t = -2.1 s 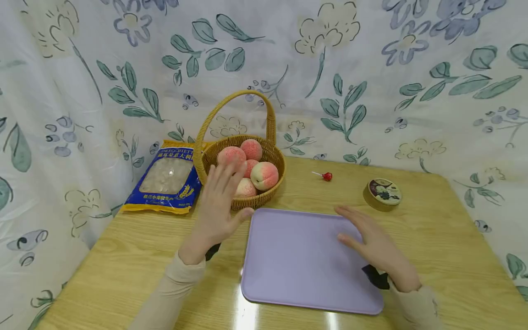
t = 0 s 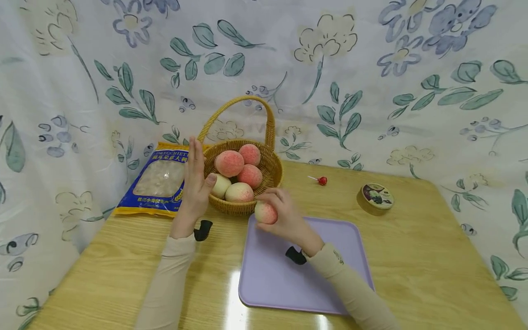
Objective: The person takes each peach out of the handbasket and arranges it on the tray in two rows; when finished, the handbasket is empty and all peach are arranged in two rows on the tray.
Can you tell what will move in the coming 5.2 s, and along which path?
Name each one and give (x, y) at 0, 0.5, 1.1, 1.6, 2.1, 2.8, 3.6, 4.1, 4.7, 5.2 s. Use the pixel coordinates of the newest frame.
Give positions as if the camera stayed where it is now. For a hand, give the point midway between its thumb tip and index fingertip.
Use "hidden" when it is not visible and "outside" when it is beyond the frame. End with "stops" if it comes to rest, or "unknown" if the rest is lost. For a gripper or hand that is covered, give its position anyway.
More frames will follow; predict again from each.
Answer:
pink and cream peach: (266, 212) (267, 224) (277, 224) (266, 223) stops
pink and cream peach: (229, 163) (229, 163) (229, 163) (229, 163) (229, 163) (229, 164) (271, 163) (303, 206) (300, 225) (296, 234)
right hand: (250, 212) (253, 226) (263, 226) (256, 226) (256, 193) (210, 164) (259, 153) (288, 197) (286, 214) (299, 187)

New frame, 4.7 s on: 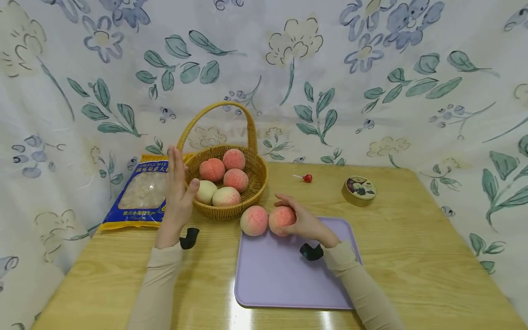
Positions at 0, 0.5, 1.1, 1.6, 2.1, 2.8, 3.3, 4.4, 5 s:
pink and cream peach: (236, 181) (236, 181) (236, 181) (231, 179) (232, 178) (280, 163) (315, 211) (310, 223) (309, 221)
right hand: (271, 212) (280, 185) (236, 157) (223, 169) (224, 168) (280, 152) (309, 202) (308, 217) (295, 184)

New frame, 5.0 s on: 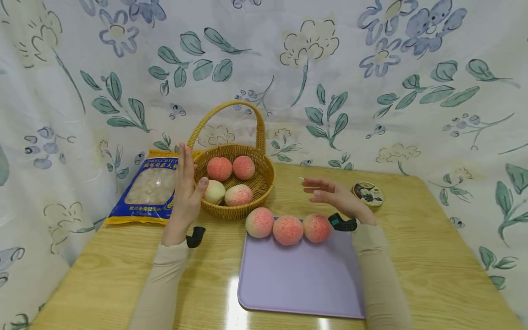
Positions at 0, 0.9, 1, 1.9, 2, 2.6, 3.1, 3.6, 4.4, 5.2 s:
pink and cream peach: (243, 168) (243, 168) (236, 163) (243, 163) (245, 161) (272, 162) (314, 176) (350, 222) (349, 231) (346, 231)
right hand: (303, 187) (233, 149) (232, 153) (235, 157) (238, 154) (265, 152) (304, 167) (340, 208) (344, 219) (307, 171)

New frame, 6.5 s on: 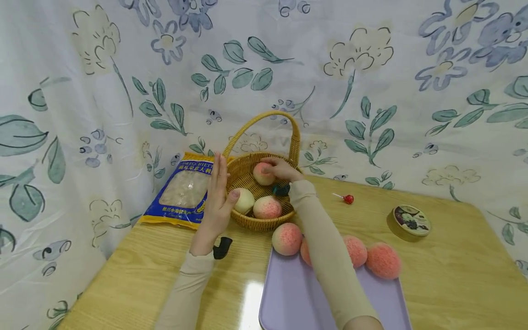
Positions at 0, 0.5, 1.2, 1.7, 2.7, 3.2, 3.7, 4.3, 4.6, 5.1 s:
pink and cream peach: (264, 174) (262, 174) (285, 179) (307, 220) (291, 271) (288, 274) stops
right hand: (256, 164) (252, 167) (278, 169) (298, 210) (280, 270) (277, 273) (293, 242) (267, 185) (246, 177) (227, 187)

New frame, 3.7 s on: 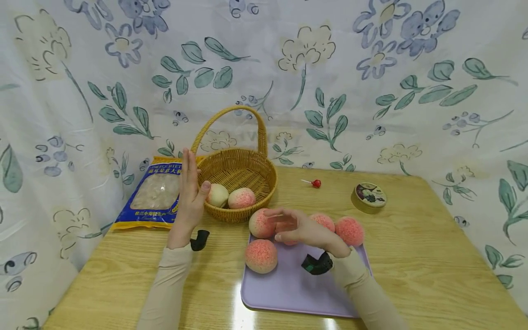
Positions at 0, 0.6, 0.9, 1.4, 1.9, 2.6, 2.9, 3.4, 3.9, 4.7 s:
pink and cream peach: (217, 195) (217, 195) (217, 195) (217, 195) (213, 193) (256, 185) (278, 206) (295, 253) (295, 264) (294, 261)
right hand: (264, 226) (236, 177) (215, 172) (199, 184) (194, 189) (247, 178) (270, 197) (285, 237) (285, 263) (298, 235)

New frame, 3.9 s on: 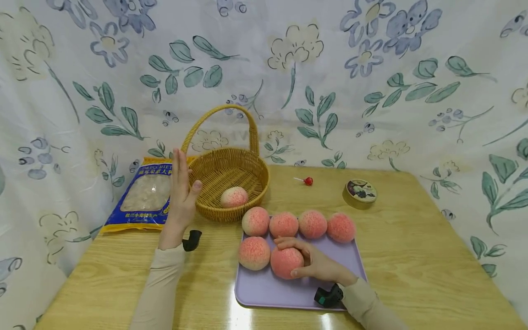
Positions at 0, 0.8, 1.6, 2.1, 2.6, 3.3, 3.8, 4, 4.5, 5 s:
pink and cream peach: (234, 197) (234, 197) (234, 197) (223, 195) (222, 198) (221, 193) (258, 176) (277, 184) (317, 218) (324, 244)
right hand: (277, 260) (290, 232) (236, 192) (214, 190) (210, 194) (208, 190) (249, 168) (267, 174) (308, 207) (316, 236)

